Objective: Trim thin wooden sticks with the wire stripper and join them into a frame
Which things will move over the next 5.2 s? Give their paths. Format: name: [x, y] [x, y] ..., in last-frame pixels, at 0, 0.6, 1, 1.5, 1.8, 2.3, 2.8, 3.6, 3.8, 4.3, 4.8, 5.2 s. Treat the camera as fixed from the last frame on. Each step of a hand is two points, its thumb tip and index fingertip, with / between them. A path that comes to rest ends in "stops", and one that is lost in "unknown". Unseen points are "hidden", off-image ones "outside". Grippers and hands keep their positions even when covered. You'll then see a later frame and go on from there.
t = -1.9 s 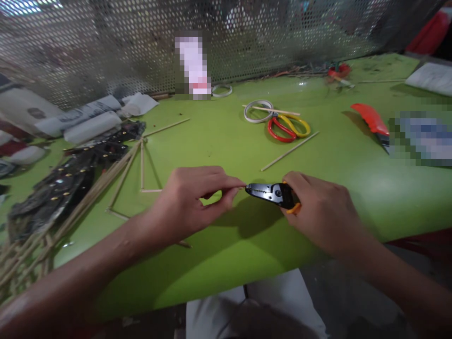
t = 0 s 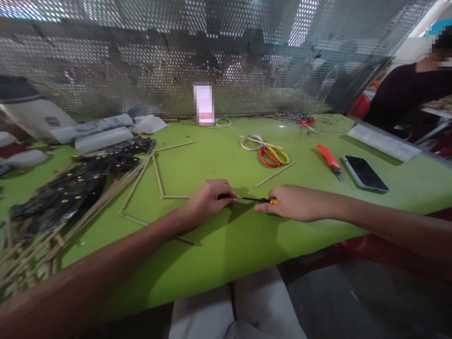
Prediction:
right hand: [254, 205]/[279, 213] [259, 205]/[277, 203] [257, 203]/[273, 195] [260, 204]/[271, 197] stops

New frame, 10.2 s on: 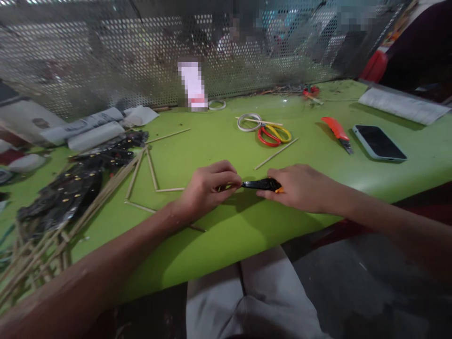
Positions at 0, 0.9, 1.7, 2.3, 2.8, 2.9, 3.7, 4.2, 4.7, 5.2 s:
right hand: [258, 192]/[271, 185] [265, 178]/[274, 175] [259, 185]/[277, 178] [257, 186]/[276, 179] [256, 186]/[276, 179] [257, 186]/[276, 179] stops

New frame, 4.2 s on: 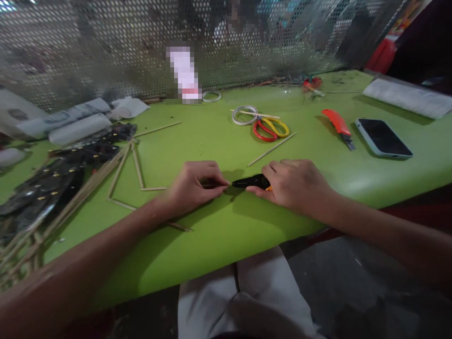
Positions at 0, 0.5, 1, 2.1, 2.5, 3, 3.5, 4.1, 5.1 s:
right hand: [249, 186]/[271, 179] [248, 187]/[271, 179] [250, 186]/[272, 179] [248, 185]/[278, 177] [246, 186]/[278, 174] [246, 183]/[278, 171] [247, 183]/[279, 173] [246, 181]/[278, 174] [243, 182]/[276, 172]

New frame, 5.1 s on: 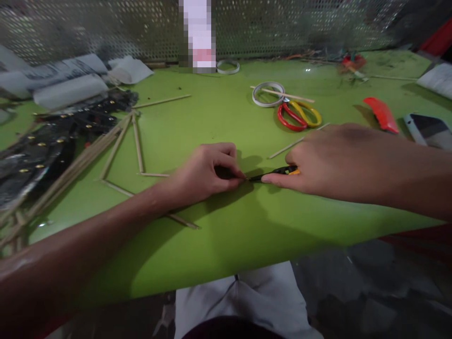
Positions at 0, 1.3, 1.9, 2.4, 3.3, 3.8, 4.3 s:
black wire stripper with orange handles: [288, 170] [270, 176] [265, 175] [265, 173] [262, 171] [273, 176] [340, 153]
right hand: [264, 179]/[304, 171] [277, 178]/[292, 181] [265, 178]/[286, 168] [261, 179]/[278, 166] [261, 179]/[276, 172] [266, 181]/[280, 168] [316, 162]/[318, 130]

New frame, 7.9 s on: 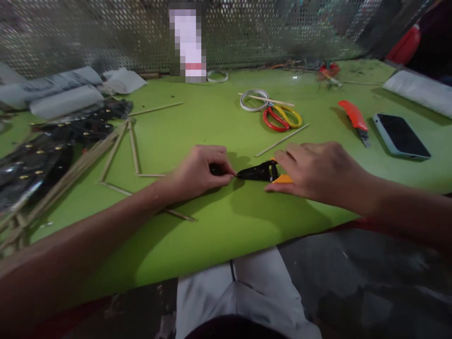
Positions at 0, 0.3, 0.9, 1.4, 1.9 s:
zigzag frame of joined thin wooden sticks: [138, 174] [138, 175] [134, 176] [137, 165] [148, 158]
right hand: [267, 185]/[284, 163] [265, 186]/[283, 169] [259, 173]/[296, 178] [264, 183]/[279, 167] [270, 188]/[277, 166]

